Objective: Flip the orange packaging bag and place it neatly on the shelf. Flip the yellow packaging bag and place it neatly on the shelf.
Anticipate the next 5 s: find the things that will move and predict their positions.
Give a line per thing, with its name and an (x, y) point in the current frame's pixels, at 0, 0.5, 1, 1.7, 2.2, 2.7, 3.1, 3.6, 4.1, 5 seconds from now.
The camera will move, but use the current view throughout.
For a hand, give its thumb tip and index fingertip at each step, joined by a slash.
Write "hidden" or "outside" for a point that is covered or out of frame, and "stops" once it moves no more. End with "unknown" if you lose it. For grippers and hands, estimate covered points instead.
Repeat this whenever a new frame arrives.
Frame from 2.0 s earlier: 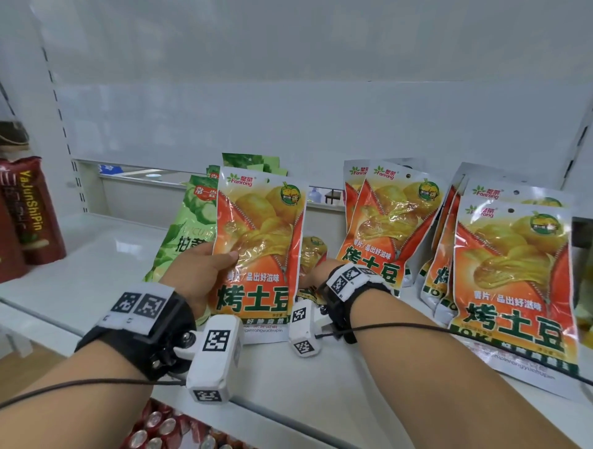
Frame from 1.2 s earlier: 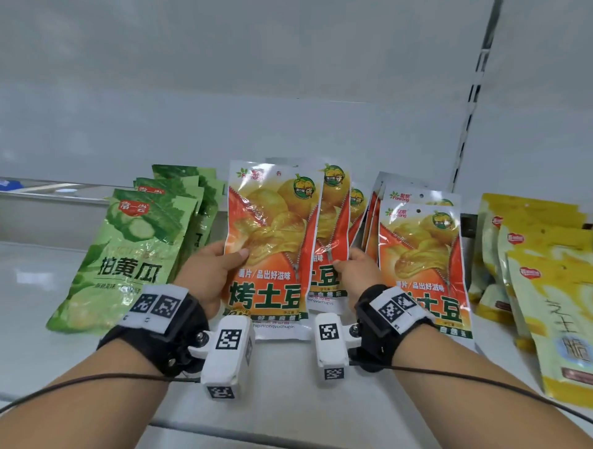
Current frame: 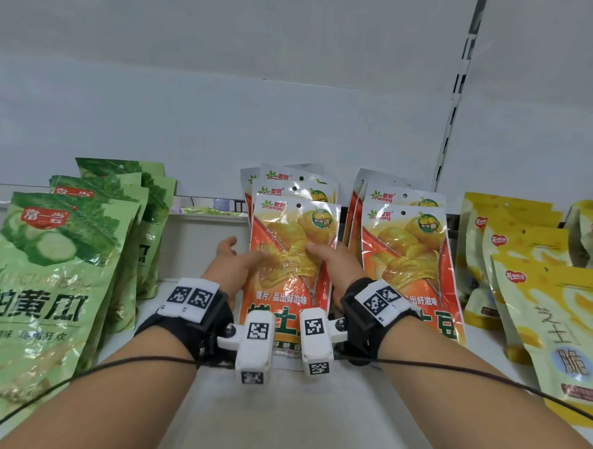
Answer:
yellow cheese crisp bag: (556, 333) (556, 333) (556, 333) (556, 333) (556, 333) (556, 333) (556, 333) (556, 333) (557, 313) (509, 287)
left hand: (266, 250)/(236, 235) (274, 199)/(284, 221) (270, 220)/(281, 239) (243, 236)/(240, 242) (262, 246)/(263, 245) (448, 290)/(452, 291) (562, 325)/(569, 324) (532, 309)/(513, 310) (510, 262)/(519, 272) (491, 280)/(489, 286)
right hand: (297, 242)/(313, 240) (307, 258)/(318, 243) (305, 256)/(337, 243) (339, 251)/(368, 234) (402, 276)/(404, 270) (582, 317)/(581, 313) outside outside outside (561, 267)/(537, 264)

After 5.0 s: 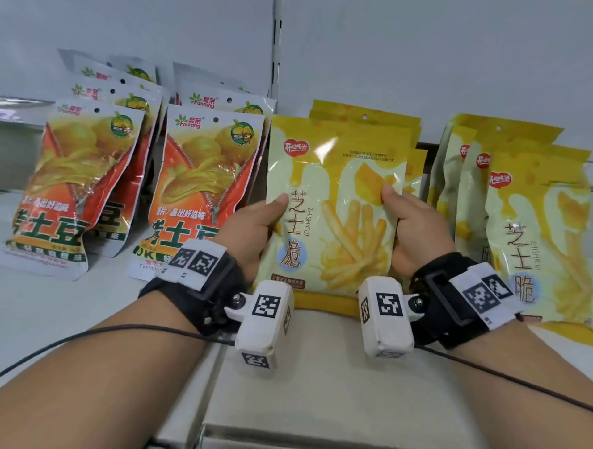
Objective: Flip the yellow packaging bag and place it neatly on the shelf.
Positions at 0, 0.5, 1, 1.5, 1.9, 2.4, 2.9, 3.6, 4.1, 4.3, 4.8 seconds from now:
yellow cheese crisp bag: (334, 213) (343, 192) (331, 175) (320, 169) (361, 106) (422, 131) (360, 159) (349, 198) (348, 215) (349, 216) (325, 194)
left hand: (286, 198)/(302, 209) (311, 218)/(316, 218) (312, 231)/(307, 204) (314, 222)/(298, 192) (295, 128)/(344, 142) (336, 155)/(333, 139) (330, 197)/(320, 180) (323, 203)/(325, 193) (316, 195)/(320, 184) (301, 172)/(322, 174) (285, 154)/(302, 152)
right hand: (379, 189)/(369, 189) (383, 199)/(375, 196) (365, 222)/(358, 204) (358, 228)/(378, 196) (407, 191)/(396, 160) (419, 194)/(424, 158) (375, 228)/(380, 186) (388, 201)/(389, 189) (407, 185)/(400, 176) (405, 186)/(399, 178) (415, 185)/(432, 168)

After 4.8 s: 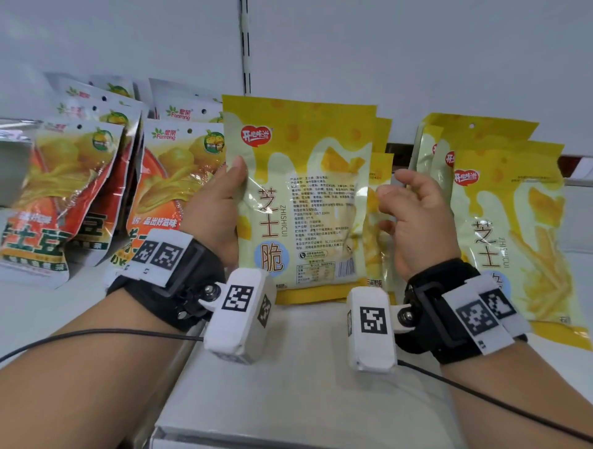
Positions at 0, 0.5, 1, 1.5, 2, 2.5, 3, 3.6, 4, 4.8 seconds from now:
yellow cheese crisp bag: (299, 199) (294, 212) (339, 218) (483, 205) outside outside stops
yellow cheese crisp bag: (375, 227) (375, 227) (375, 227) (375, 227) (375, 227) (375, 227) (375, 227) (318, 218) (302, 222) (320, 197)
left hand: (246, 161)/(267, 158) (198, 101)/(307, 142) (337, 223)/(311, 209) (426, 204)/(420, 199) (465, 226)/(466, 223) (423, 234)/(428, 234) (298, 222)/(293, 209) (262, 165)/(287, 188) (251, 174)/(270, 180) (271, 200)/(287, 206)
right hand: (379, 186)/(393, 169) (329, 170)/(311, 165) (420, 229)/(410, 203) (584, 258)/(581, 244) outside (583, 246)/(587, 251) (371, 232)/(383, 210) (373, 183)/(368, 196) (356, 198)/(347, 195) (370, 214)/(371, 218)

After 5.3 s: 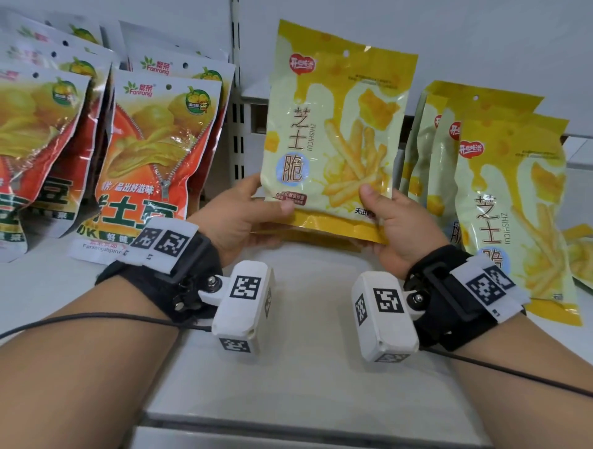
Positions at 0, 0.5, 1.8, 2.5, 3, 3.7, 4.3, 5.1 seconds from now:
yellow cheese crisp bag: (335, 134) (321, 121) (352, 128) (338, 176) (335, 181) (319, 160) outside (588, 250)
left hand: (295, 205)/(290, 182) (283, 196)/(282, 173) (296, 185)/(296, 167) (284, 173)/(294, 165) (279, 169)/(291, 157) (280, 67)/(362, 120) (502, 122)/(536, 170) (424, 182)/(433, 185)
right hand: (355, 185)/(353, 182) (346, 207)/(367, 181) (364, 191)/(358, 183) (390, 153)/(369, 150) (409, 144)/(389, 150) (334, 195)/(358, 148) outside outside

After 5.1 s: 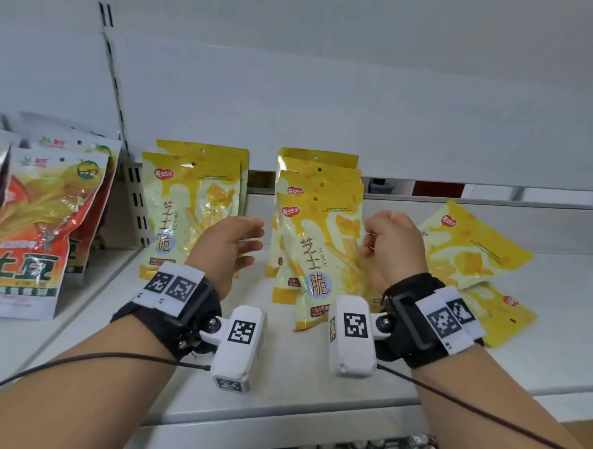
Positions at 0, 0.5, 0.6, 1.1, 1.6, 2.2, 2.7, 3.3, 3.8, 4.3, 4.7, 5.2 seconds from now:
yellow cheese crisp bag: (190, 213) (190, 213) (190, 213) (197, 224) (193, 225) (187, 211) (206, 201) (211, 200) (194, 197) (176, 187) (231, 183) (210, 205)
left hand: (254, 222)/(260, 223) (151, 217)/(154, 210) (148, 221)/(151, 217) (145, 203)/(165, 219) (133, 207)/(154, 210) (142, 215)/(154, 219) (149, 228)/(162, 230) (144, 225)/(154, 224) (138, 222)/(143, 223) (129, 218)/(141, 217) (99, 191)/(152, 213) (155, 231)/(157, 219)
right hand: (365, 224)/(369, 219) (216, 231)/(224, 231) (215, 233)/(226, 231) (227, 192)/(222, 203) (219, 217)/(209, 218) (221, 227)/(214, 233) (239, 218)/(237, 230) (236, 219)/(224, 222) (201, 261)/(207, 239) (211, 237)/(238, 219) (167, 246)/(193, 215) (195, 236)/(193, 221)

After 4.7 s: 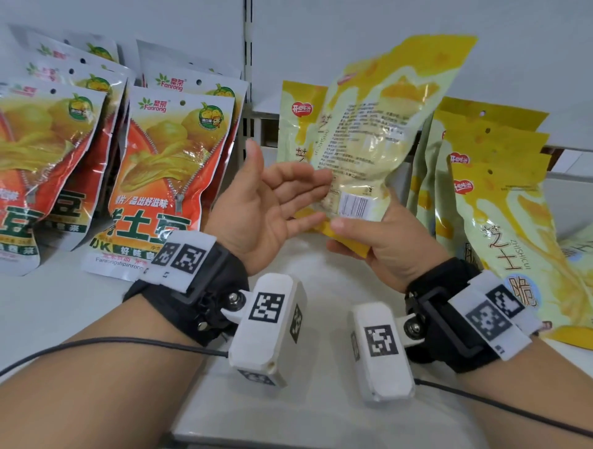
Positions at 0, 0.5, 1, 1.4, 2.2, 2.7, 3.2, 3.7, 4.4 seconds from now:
yellow cheese crisp bag: (375, 144) (336, 170) (338, 177) (338, 189) (364, 190) outside (575, 223) outside outside
yellow cheese crisp bag: (301, 134) (301, 134) (301, 134) (301, 134) (301, 134) (301, 134) (301, 134) (301, 134) (337, 163)
left hand: (252, 143)/(307, 176) (306, 199)/(285, 183) (300, 206)/(300, 182) (282, 171)/(296, 173) (359, 80)/(442, 142) (589, 115)/outside (559, 151)/(592, 207) (369, 188)/(376, 195) (288, 171)/(274, 167)
right hand: (323, 220)/(338, 182) (344, 210)/(340, 190) (359, 198)/(361, 181) (405, 158)/(372, 163) (413, 200)/(420, 182) outside outside (441, 192)/(444, 178) (365, 156)/(367, 167)

